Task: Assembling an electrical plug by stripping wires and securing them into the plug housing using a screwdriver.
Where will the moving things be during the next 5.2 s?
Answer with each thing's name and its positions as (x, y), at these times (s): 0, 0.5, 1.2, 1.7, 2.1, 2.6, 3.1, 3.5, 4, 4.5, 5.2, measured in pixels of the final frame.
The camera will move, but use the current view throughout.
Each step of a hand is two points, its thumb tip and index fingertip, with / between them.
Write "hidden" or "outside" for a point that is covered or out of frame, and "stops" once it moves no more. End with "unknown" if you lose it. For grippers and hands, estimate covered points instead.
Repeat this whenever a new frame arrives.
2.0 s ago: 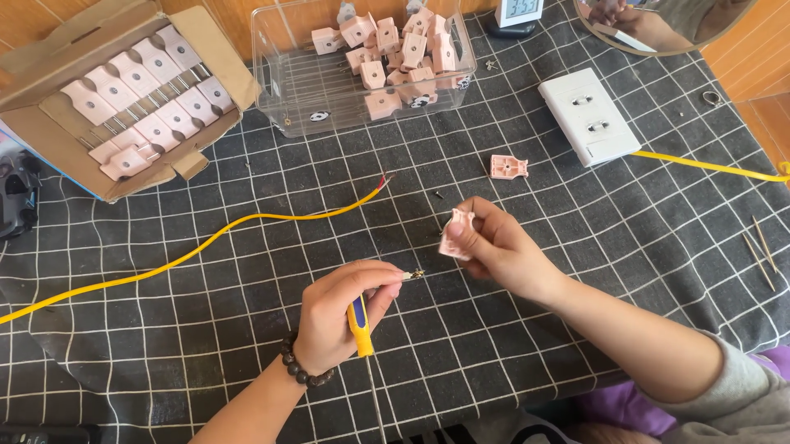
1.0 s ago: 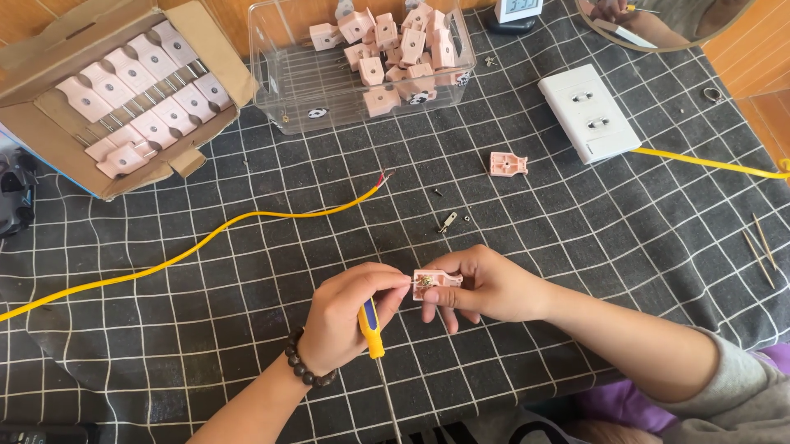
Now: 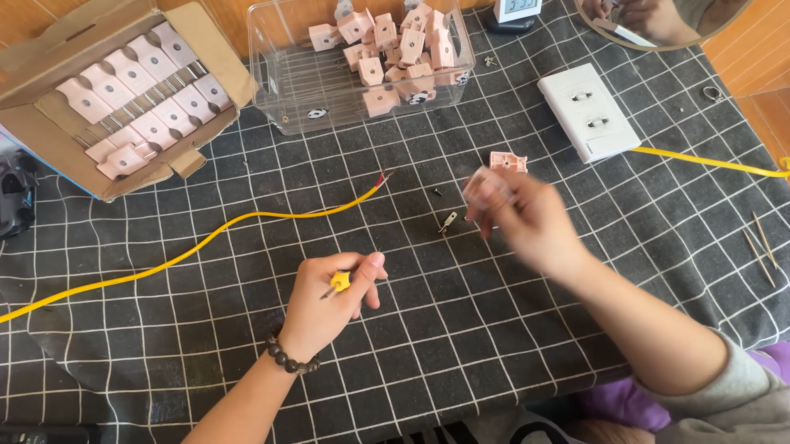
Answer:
yellow and blue screwdriver: (339, 282) (345, 295) (360, 300) (362, 308) (380, 338) (387, 340) (388, 336) (372, 337) (372, 334) (378, 338) (379, 342)
pink plug housing base: (484, 190) (464, 208) (449, 257) (452, 235) (435, 265) (435, 273) stops
metal plug prong: (474, 184) (448, 197) (431, 247) (438, 223) (425, 252) (423, 259) (418, 266) stops
metal plug prong: (448, 221) (444, 227) (411, 263) (411, 269) (413, 274) (421, 279) stops
left hand: (382, 262)/(386, 280) (386, 270)/(387, 285) (402, 273)/(409, 261) (396, 275)/(405, 266) (397, 283)/(405, 272) (403, 285)/(416, 276) (393, 288)/(414, 274) (407, 283)/(412, 272) (406, 285)/(412, 274) (410, 289)/(416, 280) (407, 289)/(414, 282)
right hand: (481, 187)/(468, 200) (458, 195)/(447, 219) (441, 243)/(422, 270) (452, 226)/(432, 248) (435, 265)/(421, 276) (432, 279)/(420, 285) (432, 280)/(424, 293) (433, 286)/(424, 294) (432, 283)/(424, 294) (433, 284)/(420, 292) (432, 282)/(418, 290)

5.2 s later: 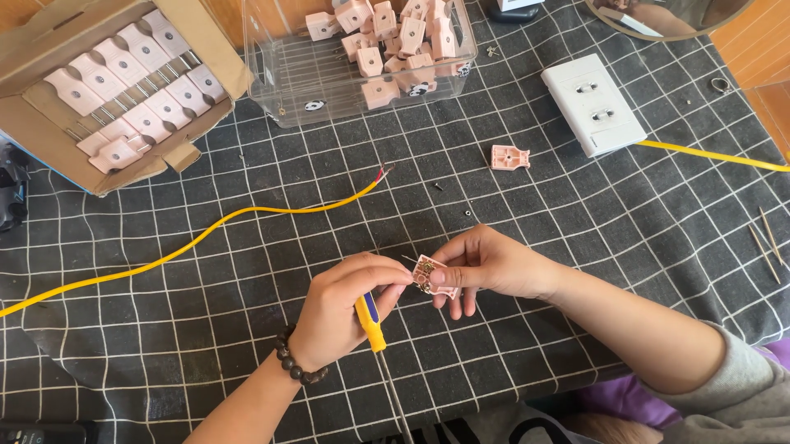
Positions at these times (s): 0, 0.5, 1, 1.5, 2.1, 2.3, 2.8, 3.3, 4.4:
yellow and blue screwdriver: (377, 342) (387, 340) (378, 341) (380, 340) (383, 343) (375, 331) (358, 238) (354, 230) (384, 260)
pink plug housing base: (433, 276) (432, 280) (431, 279) (431, 282) (435, 287) (437, 282) (442, 251) (437, 253) (465, 214)
metal plug prong: (416, 261) (417, 266) (418, 263) (417, 267) (422, 273) (423, 267) (431, 234) (424, 242) (460, 198)
metal plug prong: (417, 280) (416, 281) (417, 281) (415, 283) (417, 286) (417, 280) (423, 243) (417, 249) (446, 203)
left hand: (405, 288)/(413, 281) (393, 281)/(410, 280) (398, 292)/(409, 279) (398, 293)/(408, 280) (400, 297)/(410, 285) (400, 280)/(410, 270) (390, 261)/(395, 269) (351, 241)/(372, 244) (386, 273)/(386, 250)
right hand: (431, 280)/(417, 288) (431, 286)/(421, 294) (429, 291)/(417, 289) (428, 297)/(417, 293) (428, 297)/(426, 303) (430, 291)/(429, 297) (435, 259)/(437, 264) (432, 266)/(434, 263) (453, 225)/(454, 226)

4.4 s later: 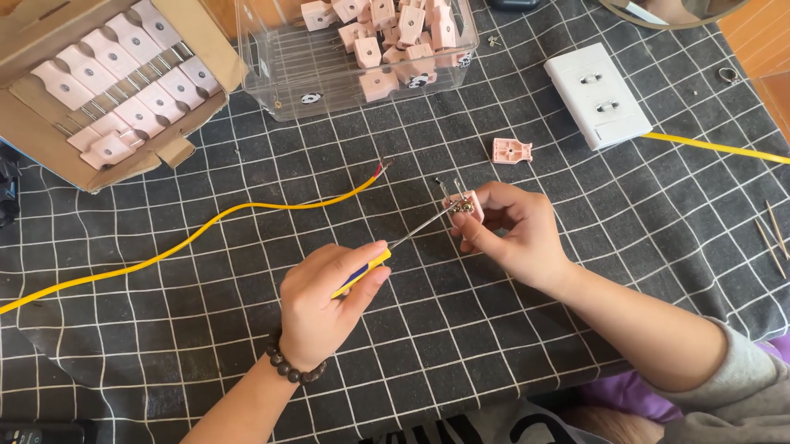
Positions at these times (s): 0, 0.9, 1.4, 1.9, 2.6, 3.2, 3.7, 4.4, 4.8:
left hand: (385, 268)/(386, 245) (380, 279)/(379, 253) (365, 262)/(377, 254) (399, 280)/(386, 239) (390, 268)/(396, 253) (381, 269)/(397, 255) (374, 263)/(398, 256) (370, 257)/(393, 252) (370, 258)/(393, 251)

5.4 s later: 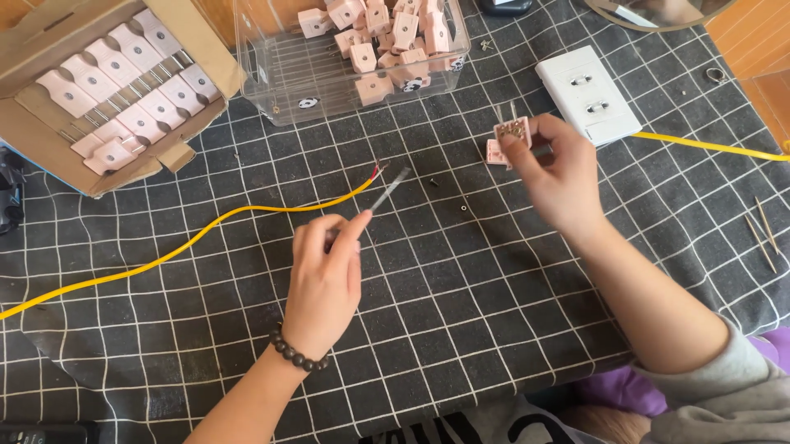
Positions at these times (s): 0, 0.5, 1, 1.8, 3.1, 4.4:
yellow and blue screwdriver: (359, 222) (355, 226) (350, 237) stops
pink plug housing base: (513, 134) (488, 163) (446, 247) (434, 233) (424, 239) (421, 237)
pink plug cover: (497, 152) (478, 204) (454, 265) (410, 276) (424, 244) (418, 244)
metal plug prong: (515, 117) (481, 148) (432, 226) (434, 210) (406, 238) (409, 219)
metal plug prong: (501, 120) (472, 153) (425, 232) (421, 214) (404, 246) (399, 225)
small dark screw: (434, 183) (434, 183) (434, 183) (434, 183) hidden (408, 256)
left hand: (349, 245)/(369, 214) (350, 254)/(365, 228) (414, 284)/(431, 269) (416, 289)/(406, 264) (378, 250)/(385, 223) (403, 261)/(409, 251)
right hand: (508, 140)/(508, 145) (483, 166)/(487, 164) (448, 250)/(424, 258) (434, 241)/(418, 237) (424, 248)/(404, 202) (414, 267)/(408, 239)

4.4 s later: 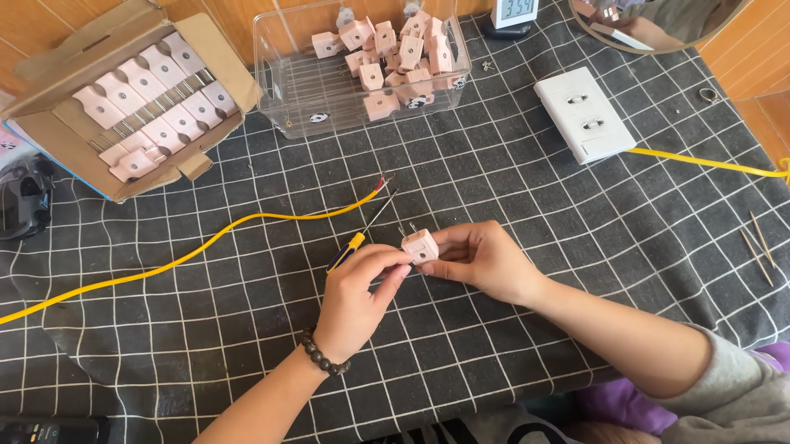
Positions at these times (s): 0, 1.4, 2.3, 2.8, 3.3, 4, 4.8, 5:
pink plug housing base: (423, 244) (420, 255) (419, 254) (421, 244) (418, 251) (385, 238) (424, 273) (424, 273)
pink plug cover: (420, 249) (417, 258) (416, 257) (419, 248) (414, 255) (387, 241) (430, 270) (430, 270)
metal plug prong: (412, 227) (407, 235) (407, 234) (413, 225) (406, 232) (363, 225) (404, 255) (404, 255)
metal plug prong: (402, 232) (399, 241) (401, 234) (402, 230) (397, 237) (358, 232) (415, 250) (415, 250)
left hand: (406, 267)/(412, 257) (416, 271)/(417, 267) (410, 267)/(410, 269) (399, 263)/(409, 251) (417, 268)/(394, 239) (386, 244)/(382, 227) (428, 282)/(425, 263) (426, 280)/(421, 263)
right hand: (417, 272)/(411, 245) (418, 268)/(412, 261) (420, 276)/(413, 259) (422, 266)/(416, 251) (419, 276)/(413, 253) (439, 256)/(431, 233) (429, 263)/(425, 267) (428, 260)/(417, 269)

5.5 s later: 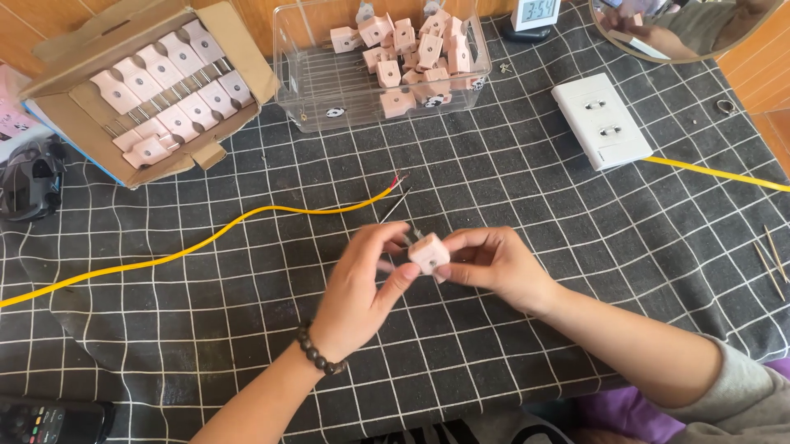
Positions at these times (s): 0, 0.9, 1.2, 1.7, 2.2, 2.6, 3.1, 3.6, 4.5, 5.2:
yellow and blue screwdriver: (383, 221) (385, 252) (389, 255) (397, 254) (387, 249) (389, 251) (397, 255) (402, 257) (407, 253) (400, 254)
pink plug housing base: (431, 252) (468, 193) (465, 196) (463, 202) (462, 204) (461, 205) (460, 206) (458, 206) (470, 203) (466, 208)
pink plug cover: (428, 257) (465, 197) (462, 200) (458, 205) (457, 207) (456, 208) (455, 208) (454, 209) (465, 206) (461, 210)
metal plug prong: (417, 233) (464, 168) (461, 173) (454, 182) (451, 186) (454, 184) (451, 187) (446, 188) (460, 190) (460, 189)
metal plug prong: (409, 239) (451, 173) (448, 176) (444, 182) (444, 183) (446, 184) (443, 188) (437, 194) (453, 186) (451, 188)
small dark screw: (431, 261) (468, 202) (464, 206) (458, 212) (456, 214) (454, 214) (453, 216) (454, 214) (463, 212) (458, 218)
left hand: (418, 262)/(404, 226) (385, 267)/(382, 249) (393, 268)/(388, 252) (402, 268)/(409, 246) (383, 259)/(380, 238) (389, 263)/(387, 243) (395, 265)/(397, 245) (392, 268)/(408, 266) (399, 268)/(412, 248) (396, 263)/(394, 241)
right hand: (435, 276)/(429, 256) (469, 214)/(463, 198) (463, 220)/(462, 200) (464, 227)/(468, 204) (459, 225)/(466, 203) (456, 229)/(466, 212) (455, 229)/(467, 213) (453, 229)/(458, 205) (461, 219)/(473, 206) (452, 228)/(469, 213)

